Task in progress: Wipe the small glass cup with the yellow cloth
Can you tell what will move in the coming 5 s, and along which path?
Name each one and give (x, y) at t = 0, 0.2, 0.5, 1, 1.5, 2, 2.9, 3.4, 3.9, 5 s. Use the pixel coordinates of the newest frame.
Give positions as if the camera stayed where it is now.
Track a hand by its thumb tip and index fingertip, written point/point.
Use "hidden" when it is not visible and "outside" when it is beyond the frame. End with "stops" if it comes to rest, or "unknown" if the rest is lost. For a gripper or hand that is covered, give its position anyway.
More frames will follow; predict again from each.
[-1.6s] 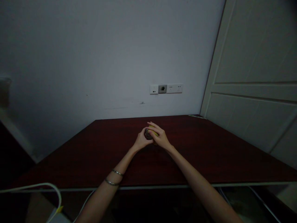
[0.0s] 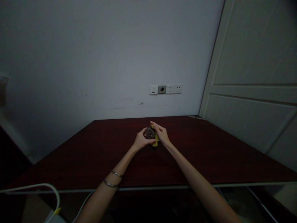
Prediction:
left hand: (155, 141)/(151, 129) (154, 138)/(150, 130) (156, 141)/(151, 129) (154, 140)/(150, 130) (153, 140)/(151, 132) (157, 144)/(152, 129) (152, 134)/(152, 135) (150, 133)/(151, 137) (154, 138)/(151, 130) (155, 142)/(150, 128)
right hand: (154, 125)/(150, 123) (151, 131)/(148, 127) (153, 127)/(149, 125) (149, 134)/(145, 130) (148, 135)/(144, 132) (154, 125)/(151, 125) (149, 138)/(150, 123) (148, 139)/(152, 122) (149, 132)/(154, 122) (156, 126)/(151, 124)

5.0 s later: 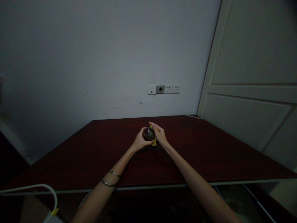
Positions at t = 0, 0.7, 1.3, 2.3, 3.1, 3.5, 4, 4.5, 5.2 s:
left hand: (153, 142)/(148, 128) (154, 143)/(150, 128) (153, 139)/(148, 129) (153, 138)/(148, 131) (151, 136)/(146, 130) (152, 139)/(148, 131) (148, 132)/(148, 132) (149, 133)/(150, 135) (151, 139)/(149, 132)
right hand: (153, 125)/(149, 123) (153, 126)/(149, 124) (149, 130)/(145, 128) (152, 129)/(148, 127) (149, 130)/(146, 127) (154, 125)/(151, 123) (148, 139)/(148, 122) (148, 137)/(151, 122) (149, 132)/(150, 123)

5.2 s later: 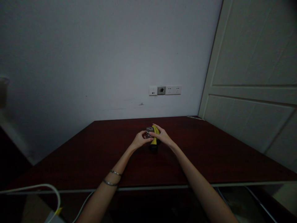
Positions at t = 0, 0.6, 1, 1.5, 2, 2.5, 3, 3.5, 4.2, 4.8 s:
yellow cloth: (155, 136) (153, 135) (157, 140) (156, 135) (154, 130) (158, 141) (159, 139) (157, 140) (155, 140) (156, 136)
left hand: (152, 139)/(151, 133) (152, 141)/(149, 131) (154, 145)/(151, 129) (153, 144)/(151, 128) (154, 143)/(152, 132) (155, 143)/(153, 132) (157, 144)/(155, 132) (156, 141)/(155, 133) (155, 138)/(153, 131) (154, 141)/(152, 133)
right hand: (150, 133)/(152, 124) (150, 134)/(147, 126) (155, 128)/(150, 126) (152, 133)/(147, 129) (151, 134)/(147, 130) (153, 130)/(149, 128) (156, 127)/(152, 125) (157, 128)/(152, 125) (154, 130)/(150, 127) (152, 134)/(148, 131)

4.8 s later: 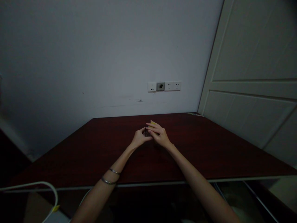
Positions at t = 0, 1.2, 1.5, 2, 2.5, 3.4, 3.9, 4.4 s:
left hand: (152, 138)/(151, 130) (150, 131)/(151, 131) (151, 132)/(152, 130) (149, 129)/(150, 133) (143, 125)/(148, 129) (151, 134)/(148, 126) stops
right hand: (150, 131)/(146, 128) (152, 126)/(148, 124) (153, 125)/(149, 123) (147, 137)/(150, 119) (148, 131)/(153, 120) (147, 127)/(149, 121) (153, 118)/(150, 117) (150, 124)/(147, 121)

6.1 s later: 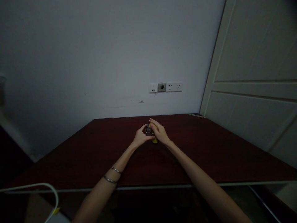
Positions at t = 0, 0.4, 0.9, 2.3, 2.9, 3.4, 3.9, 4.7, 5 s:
left hand: (154, 137)/(149, 125) (155, 139)/(151, 126) (155, 138)/(152, 127) (154, 135)/(152, 127) (153, 135)/(151, 127) (149, 130)/(150, 131) unknown
right hand: (152, 126)/(149, 121) (150, 126)/(148, 124) (150, 128)/(148, 126) (153, 125)/(150, 122) (154, 124)/(151, 121) (147, 139)/(149, 120) (149, 129)/(153, 119) (152, 127)/(149, 122) (153, 125)/(151, 121)

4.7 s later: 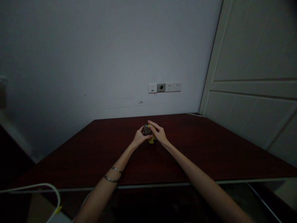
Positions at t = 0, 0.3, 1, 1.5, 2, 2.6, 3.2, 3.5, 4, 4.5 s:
yellow cloth: (152, 135) (155, 134) (156, 135) (152, 128) (147, 128) (148, 128) (152, 128) (153, 133) (154, 132) (148, 125)
right hand: (151, 127)/(148, 122) (153, 125)/(151, 121) (152, 125)/(151, 123) (147, 127)/(145, 125) (145, 132)/(142, 130) (147, 132)/(143, 131) (149, 129)/(146, 126) (150, 122)/(148, 120) (151, 123)/(150, 120) (146, 129)/(143, 128)

